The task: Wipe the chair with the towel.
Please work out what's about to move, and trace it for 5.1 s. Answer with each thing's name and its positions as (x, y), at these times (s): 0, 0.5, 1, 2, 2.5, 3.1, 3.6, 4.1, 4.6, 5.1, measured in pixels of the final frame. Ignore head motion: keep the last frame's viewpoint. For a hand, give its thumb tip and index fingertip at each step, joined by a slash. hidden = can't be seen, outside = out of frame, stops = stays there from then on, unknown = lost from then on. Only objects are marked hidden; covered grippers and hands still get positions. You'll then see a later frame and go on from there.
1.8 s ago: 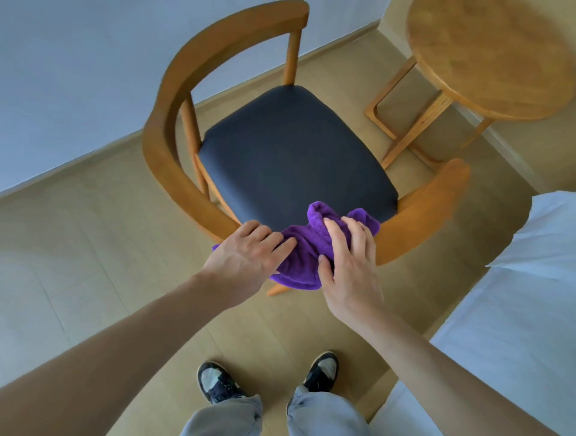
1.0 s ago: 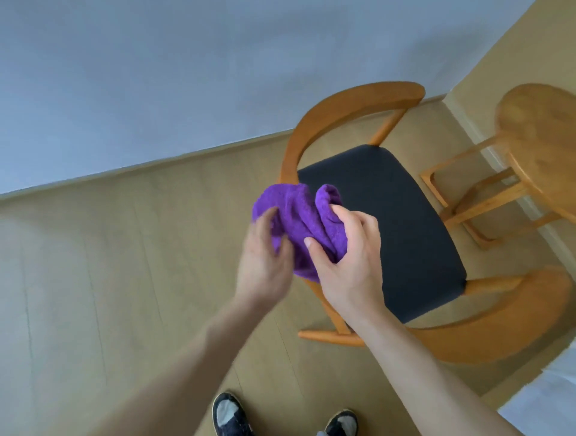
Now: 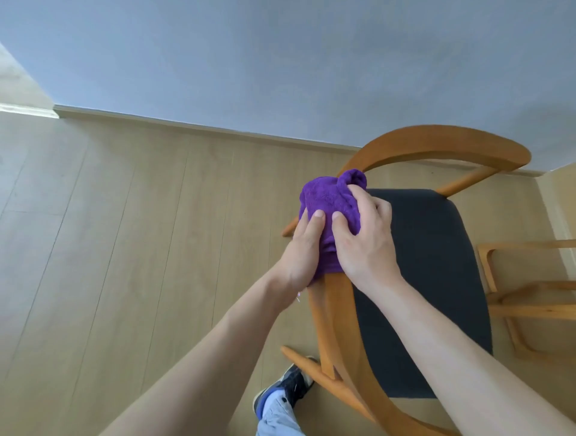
purple towel: (328, 216) (337, 298) (353, 219) (437, 140) (497, 249) (468, 261) (436, 226) (385, 222) (433, 218) (432, 214)
left hand: (320, 211)/(334, 212) (328, 303)/(309, 263) (341, 205)/(340, 187) (457, 146)/(461, 134) (503, 227)/(517, 229) (460, 178)/(480, 170) (429, 165)/(470, 144) (433, 166)/(470, 145) (426, 165)/(464, 146) (427, 165)/(465, 146)
right hand: (338, 210)/(349, 183) (371, 310)/(361, 270) (394, 222)/(388, 182) (483, 198)/(472, 190) (547, 264)/(503, 246) (476, 243)/(490, 252) (424, 225)/(447, 215) (377, 230)/(384, 214) (423, 210)/(439, 198) (427, 201)/(440, 197)

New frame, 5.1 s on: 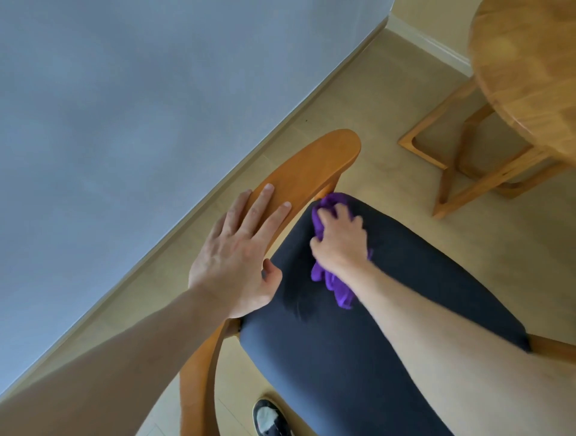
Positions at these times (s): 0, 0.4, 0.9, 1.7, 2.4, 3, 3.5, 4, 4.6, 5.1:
purple towel: (333, 243) (342, 238) (333, 241) (323, 234) (303, 259) (293, 287) (311, 331) (295, 338) (330, 279) (324, 293)
left hand: (269, 262)/(282, 201) (268, 261)/(282, 201) (267, 251)/(284, 201) (266, 252)/(284, 200) (270, 252)/(284, 199) (272, 250)/(283, 200) (267, 250)/(284, 201) stops
right hand: (316, 236)/(323, 215) (324, 219)/(330, 203) (315, 227)/(322, 205) (297, 238)/(303, 213) (285, 265)/(285, 239) (273, 292)/(274, 267) (304, 322)/(282, 310) (303, 372)/(274, 335) (339, 305)/(314, 267) (320, 318)/(306, 283)

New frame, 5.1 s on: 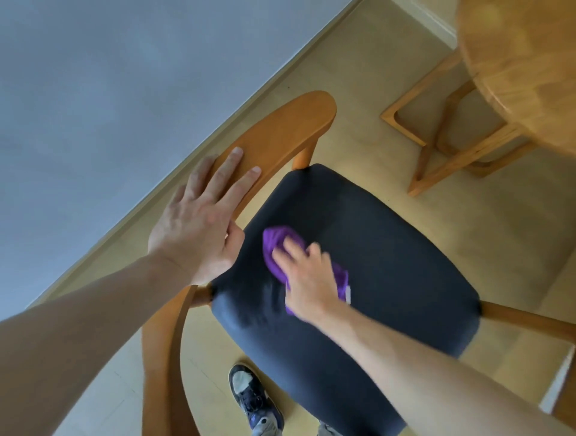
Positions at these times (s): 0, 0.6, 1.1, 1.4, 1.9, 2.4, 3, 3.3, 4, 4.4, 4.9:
purple towel: (297, 263) (315, 262) (381, 232) (315, 271) (347, 235) (296, 225) (287, 232) (273, 328) (263, 309) (306, 354) (279, 302)
right hand: (293, 287)/(279, 253) (304, 286)/(300, 255) (368, 218)/(375, 195) (318, 290)/(296, 269) (335, 235)/(325, 217) (279, 235)/(275, 214) (255, 243)/(252, 223) (250, 358)/(232, 350) (234, 340)/(215, 330) (307, 379)/(288, 383) (274, 323)/(257, 299)

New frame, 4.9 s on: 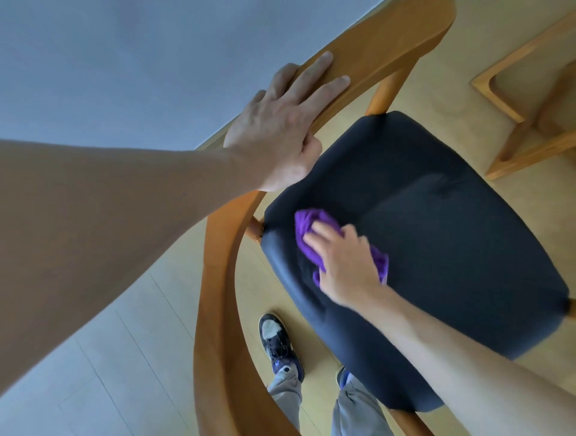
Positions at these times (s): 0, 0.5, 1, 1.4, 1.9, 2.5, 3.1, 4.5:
purple towel: (331, 247) (368, 228) (388, 250) (380, 345) (368, 274) (411, 237) (448, 237) (403, 266)
left hand: (311, 129)/(342, 73) (312, 130)/(342, 75) (314, 130)/(344, 71) (306, 271)/(344, 220) (311, 297)/(336, 223) (314, 297)/(340, 222) (314, 297)/(344, 222) (319, 299)/(350, 226)
right hand: (322, 267)/(309, 239) (351, 246)/(350, 219) (383, 247)/(376, 215) (386, 352)/(358, 335) (357, 293)/(349, 264) (396, 234)/(389, 207) (435, 227)/(433, 206) (385, 282)/(386, 264)

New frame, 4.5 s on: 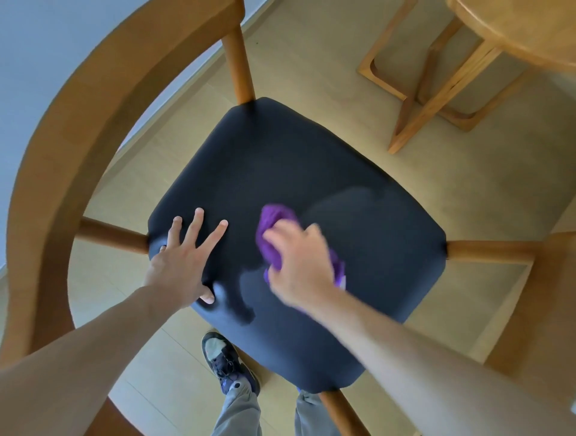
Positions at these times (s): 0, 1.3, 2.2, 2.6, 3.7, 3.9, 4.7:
purple towel: (290, 245) (273, 279) (263, 308) (232, 278) (212, 287) (248, 321) (324, 352)
left hand: (219, 299)/(226, 215) (215, 300)/(225, 218) (173, 288)/(182, 262) (172, 283)/(179, 264) (141, 245)/(157, 240) (135, 246)/(157, 242) (199, 291)/(202, 278)
right hand: (276, 265)/(273, 246) (266, 307)/(241, 271) (269, 336)/(231, 315) (224, 303)/(200, 272) (197, 311)/(180, 310) (237, 344)/(227, 339) (334, 385)/(295, 361)

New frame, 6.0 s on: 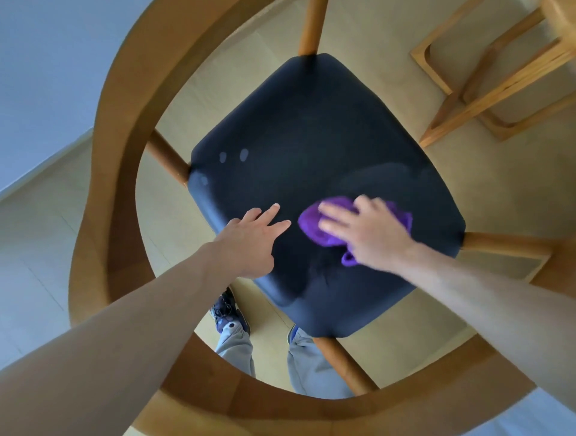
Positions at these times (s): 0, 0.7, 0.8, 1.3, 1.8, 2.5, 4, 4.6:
purple towel: (347, 225) (382, 198) (405, 196) (378, 221) (339, 237) (410, 210) (381, 266) (361, 280)
left hand: (262, 250)/(288, 215) (264, 254)/(287, 229) (266, 254)/(288, 228) (270, 252)/(284, 229) (281, 250)/(296, 218) (306, 258)/(326, 195) stops
right hand: (352, 252)/(329, 221) (376, 203)/(368, 172) (400, 186)/(407, 154) (373, 241)/(363, 204) (342, 271)/(320, 235) (408, 198)/(417, 170) (384, 243)/(386, 211) (356, 257)/(362, 237)

